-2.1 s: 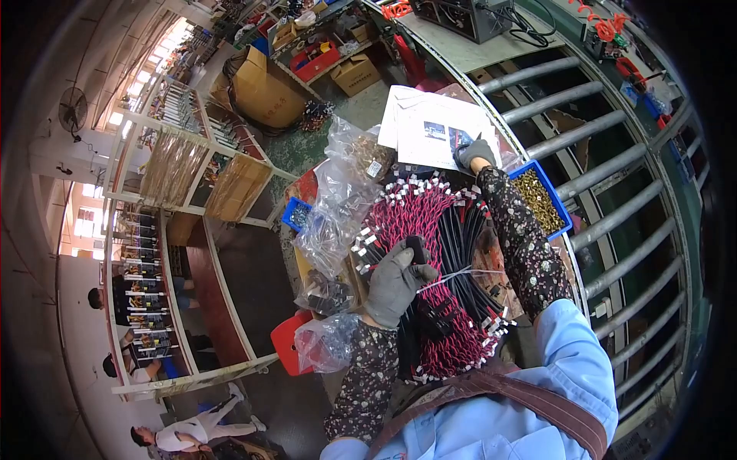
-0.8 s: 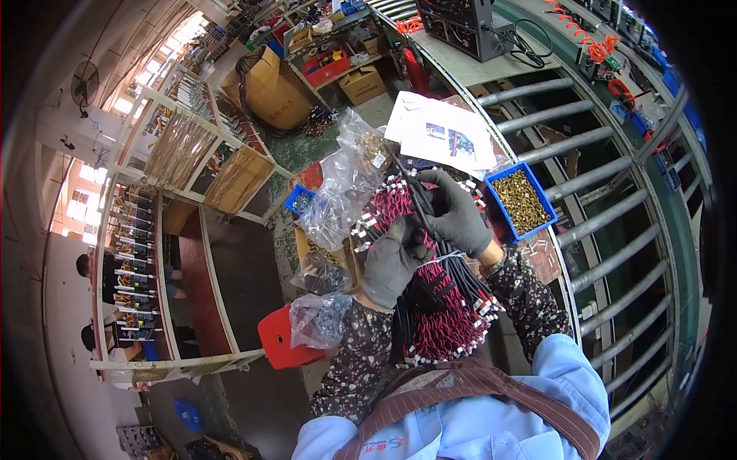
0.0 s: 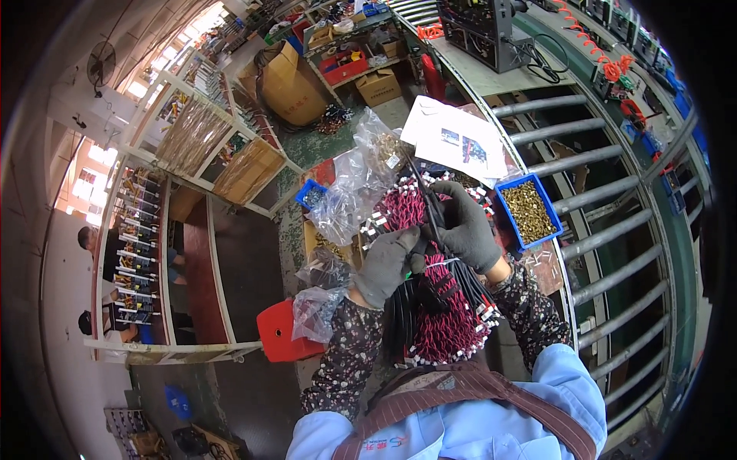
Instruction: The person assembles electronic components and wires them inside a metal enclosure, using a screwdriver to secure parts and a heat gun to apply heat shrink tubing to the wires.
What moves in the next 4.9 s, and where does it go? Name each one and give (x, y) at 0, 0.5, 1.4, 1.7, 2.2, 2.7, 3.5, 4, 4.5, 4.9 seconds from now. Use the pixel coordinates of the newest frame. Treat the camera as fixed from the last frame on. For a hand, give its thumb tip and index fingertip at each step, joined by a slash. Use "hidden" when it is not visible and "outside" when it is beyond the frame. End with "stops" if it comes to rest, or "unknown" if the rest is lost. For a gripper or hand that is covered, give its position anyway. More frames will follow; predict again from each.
black scissors: (428, 205) (441, 206) (437, 256) (437, 257) (438, 258) (439, 258) (468, 165) stops
black heat shrink tubing: (421, 238) (408, 234) (405, 233) (405, 234) (407, 234) (412, 236) (382, 261) (408, 260) hidden hidden
left hand: (412, 227)/(429, 236) (404, 237)/(413, 238) (399, 236)/(409, 241) (401, 238)/(410, 242) (402, 238)/(410, 242) (408, 240)/(416, 242) (376, 265)/(384, 262) (403, 263)/(408, 248) (422, 274)/(434, 262) (431, 300)/(423, 266)
right hand: (425, 227)/(431, 190) (429, 240)/(436, 201) (439, 289)/(435, 245) (441, 288)/(435, 247) (442, 284)/(441, 255) (436, 281)/(434, 255) (461, 178)/(470, 175) (433, 209)/(426, 191) (428, 277)/(424, 257) (502, 311)/(509, 290)

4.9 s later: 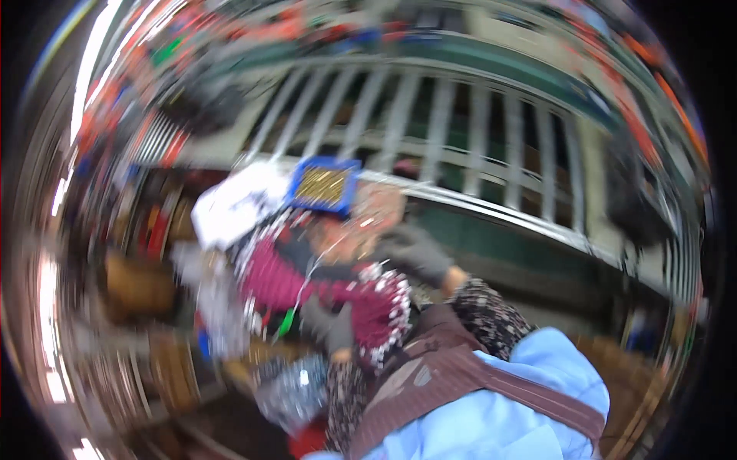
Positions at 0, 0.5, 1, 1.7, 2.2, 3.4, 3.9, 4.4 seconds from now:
black component with two metal terminals: hidden hidden (330, 420) (335, 434) (328, 434) (306, 430) (310, 431) (311, 447)
left hand: (350, 306)/(316, 294) (353, 308)/(308, 316) (368, 398)/(320, 406) (370, 417)/(309, 422) (367, 412)/(304, 422) (340, 412)/(285, 422) (344, 416)/(287, 421) (343, 423)/(292, 435)
right hand: (384, 257)/(377, 238) (351, 242)/(340, 245) (317, 391)/(308, 385) (333, 410)/(323, 413) (316, 416)/(314, 415) (308, 407)/(301, 387) (325, 406)/(302, 388) (315, 438)/(289, 418)

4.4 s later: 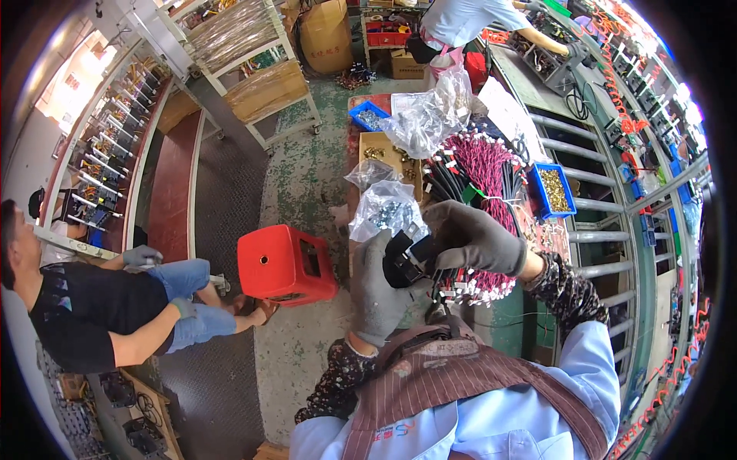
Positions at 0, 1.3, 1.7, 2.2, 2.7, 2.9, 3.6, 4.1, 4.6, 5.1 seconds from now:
black component with two metal terminals: (404, 260) (355, 306) (340, 304) (346, 308) stops
blue heat gun: hidden (380, 267) (362, 270) (393, 292) (399, 284) (398, 283) (369, 292) (364, 296) stops
left hand: (426, 281)/(393, 234) (365, 313)/(349, 303) (347, 312)/(334, 301) (347, 319)/(339, 304) (324, 314)/(310, 309) (313, 318)/(301, 315) (299, 320)/(293, 320) (298, 325)/(294, 325) stops
right hand: (438, 259)/(426, 223) (390, 288)/(398, 278) (363, 285)/(369, 274) (400, 305)/(399, 301) (411, 294)/(413, 288) (408, 293)/(412, 283) (377, 306)/(377, 301) (371, 308)/(371, 304) stops

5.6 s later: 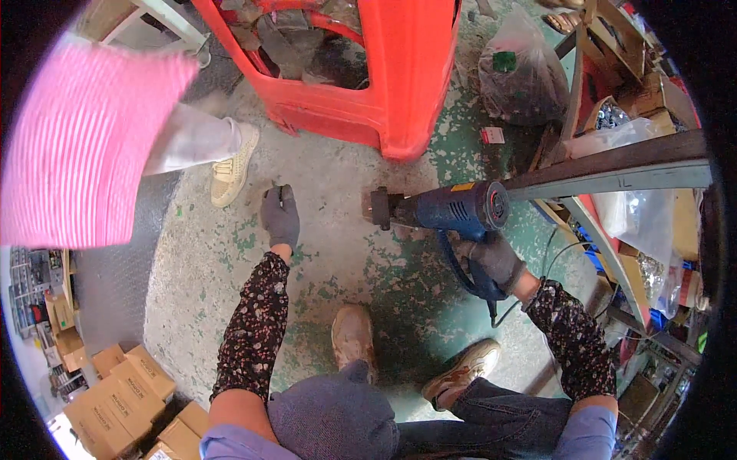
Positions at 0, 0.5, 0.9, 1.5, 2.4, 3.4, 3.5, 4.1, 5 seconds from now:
blue heat gun: (456, 209) (456, 196) (457, 192) (451, 191) (455, 203) (454, 195) (453, 194) (480, 202) (467, 191)
left hand: (286, 188)/(282, 192) (295, 188)/(292, 192) (292, 188)/(288, 193) (292, 187)/(290, 194) (307, 190)/(300, 191) (361, 176)/(349, 179) (360, 176)/(349, 181) (381, 192)/(369, 187) (364, 226)/(356, 207)
right hand: (456, 248)/(451, 228) (454, 232)/(452, 211) (457, 228)/(454, 208) (448, 227)/(447, 208) (453, 242)/(449, 216) (453, 232)/(454, 207) (452, 235)/(453, 211) (483, 237)/(480, 218) (464, 223)/(462, 201)

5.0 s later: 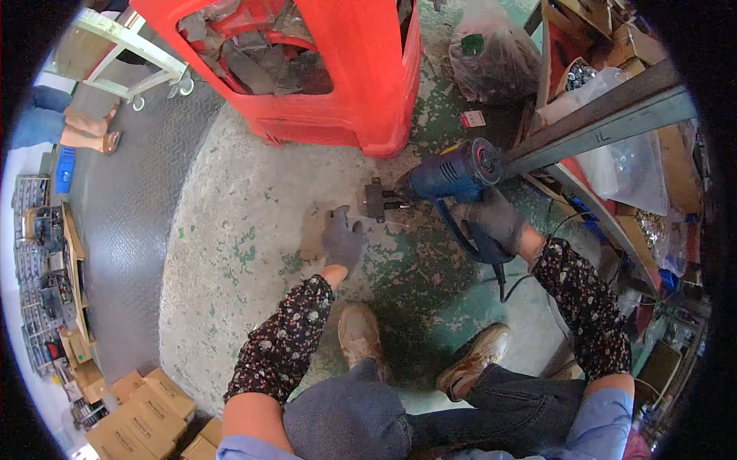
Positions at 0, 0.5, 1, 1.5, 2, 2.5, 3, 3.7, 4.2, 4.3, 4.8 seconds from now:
black component with two metal terminals: (379, 200) (379, 200) (379, 200) (379, 200) (379, 200) (379, 200) (379, 200) (383, 203) (388, 206) (388, 212) (479, 171)
blue heat gun: (450, 176) (439, 175) (436, 180) (439, 185) (441, 187) (441, 178) (449, 187) (471, 166) (437, 146) stops
left hand: (359, 226)/(350, 208) (314, 203)/(301, 197) (312, 201)/(299, 195) (312, 202)/(301, 197) (312, 202)/(301, 197) (311, 201)/(300, 195) (316, 201)/(304, 192) (379, 226)/(371, 186) (379, 225)/(381, 191) (378, 232)/(381, 196) (434, 196)/(453, 176)
right hand: (451, 208)/(447, 186) (440, 207)/(438, 185) (437, 208)/(437, 184) (442, 219)/(439, 188) (444, 222)/(439, 198) (444, 211)/(438, 194) (451, 227)/(444, 217) (476, 192)/(470, 181) (446, 176)/(457, 153) (439, 181)/(445, 159) (450, 216)/(440, 218)

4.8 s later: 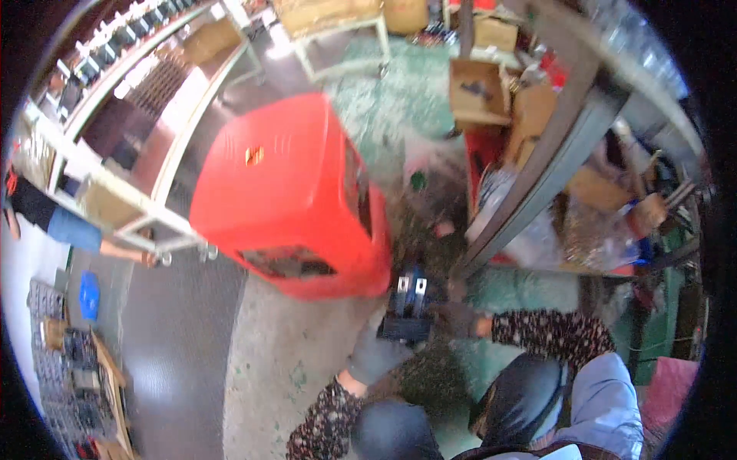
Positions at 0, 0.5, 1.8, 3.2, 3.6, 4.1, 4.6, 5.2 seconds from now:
right hand: (430, 318)/(424, 321) (598, 416)/(571, 409) unknown

